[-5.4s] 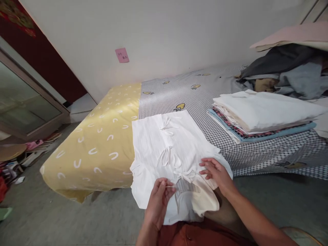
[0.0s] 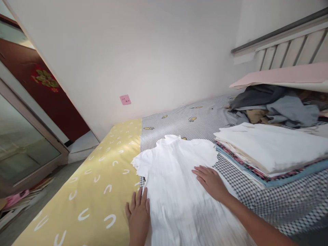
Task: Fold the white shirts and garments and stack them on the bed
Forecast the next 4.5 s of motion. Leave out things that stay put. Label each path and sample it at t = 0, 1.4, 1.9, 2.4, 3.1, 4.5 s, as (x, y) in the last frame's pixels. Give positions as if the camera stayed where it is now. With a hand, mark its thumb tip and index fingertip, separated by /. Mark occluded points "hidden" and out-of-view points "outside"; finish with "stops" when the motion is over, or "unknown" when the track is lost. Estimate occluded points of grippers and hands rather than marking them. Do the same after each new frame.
white short-sleeved blouse with ties: (180, 188) (178, 182) (177, 181) (174, 179) (179, 174) (183, 191)
left hand: (145, 201)/(146, 189) (140, 168)/(138, 171) (136, 170)/(136, 173) (130, 169)/(126, 166) (174, 160)/(173, 155) (156, 191)/(153, 182)
right hand: (197, 176)/(191, 172) (198, 178)/(192, 172) (198, 177)/(192, 172) (198, 176)/(191, 171) (199, 177)/(191, 171) (253, 218)/(247, 213)

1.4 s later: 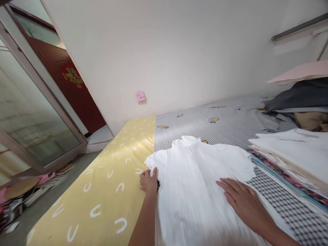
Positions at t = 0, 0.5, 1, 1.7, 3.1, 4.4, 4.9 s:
white short-sleeved blouse with ties: (197, 191) (195, 190) (192, 187) (199, 182) (205, 205) (197, 191) (191, 192)
left hand: (154, 168)/(151, 171) (150, 170)/(148, 173) (143, 168)/(139, 164) (193, 165)/(191, 158) (172, 199)/(168, 187) (234, 232)/(231, 225) unknown
right hand: (226, 192)/(217, 183) (226, 191)/(216, 183) (227, 190)/(216, 181) (227, 191)/(216, 181) outside (259, 173)/(263, 177) (208, 149)/(205, 148)

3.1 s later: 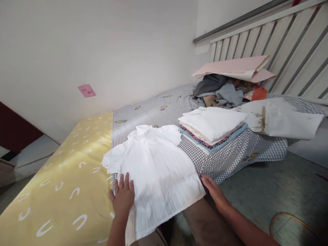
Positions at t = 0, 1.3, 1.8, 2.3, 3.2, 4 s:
white short-sleeved blouse with ties: (154, 174) (146, 166) (145, 169) (145, 178) (147, 179) (148, 179)
left hand: (130, 181)/(126, 174) (166, 181)/(167, 178) unknown
right hand: (203, 177)/(200, 176) (180, 141)/(183, 143) (154, 134)/(152, 134) (153, 147)/(149, 144) (182, 184)/(181, 183) (196, 205)/(197, 201)

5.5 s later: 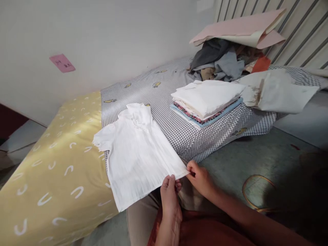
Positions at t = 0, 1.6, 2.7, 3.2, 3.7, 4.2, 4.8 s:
white short-sleeved blouse with ties: (141, 154) (137, 154) (143, 144) (145, 144) (143, 145) (144, 145) (145, 146)
left hand: (176, 174)/(174, 179) (132, 165)/(135, 164) (139, 132)/(137, 128) (133, 132)/(135, 129) (120, 139)/(119, 136) (132, 136)/(130, 132) (131, 135)/(125, 133)
right hand: (188, 172)/(189, 173) (138, 132)/(136, 127) (140, 131)/(137, 128) (138, 131)/(138, 128) (138, 131)/(137, 127) (137, 131)/(137, 127) (137, 131)/(133, 125)

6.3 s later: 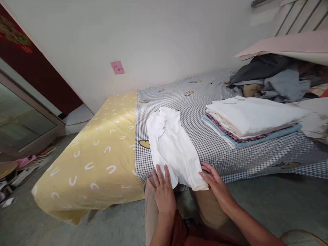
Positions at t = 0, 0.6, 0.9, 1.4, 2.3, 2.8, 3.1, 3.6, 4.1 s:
left hand: (164, 185)/(167, 168) (160, 187)/(158, 190) (159, 190)/(158, 192) (158, 191)/(159, 192) (165, 195)/(168, 188) (154, 173)/(153, 176) (154, 173)/(152, 180) (156, 173)/(149, 174) (159, 184)/(157, 174)
right hand: (203, 172)/(202, 164) (203, 170)/(204, 167) (175, 171)/(170, 177) (160, 161)/(161, 150) (193, 172)/(188, 171) (196, 168)/(195, 169) (194, 167)/(190, 165) (196, 172)/(195, 165) (201, 174)/(198, 173)

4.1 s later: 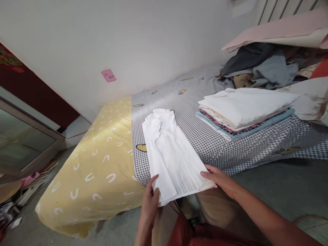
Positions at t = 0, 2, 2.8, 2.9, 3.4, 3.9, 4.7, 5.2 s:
left hand: (159, 187)/(157, 177) (150, 158)/(155, 156) (146, 142)/(143, 140) (146, 143)/(142, 140) (143, 142)/(143, 141) (148, 141)/(143, 136) (160, 141)/(160, 135) (162, 141)/(160, 135)

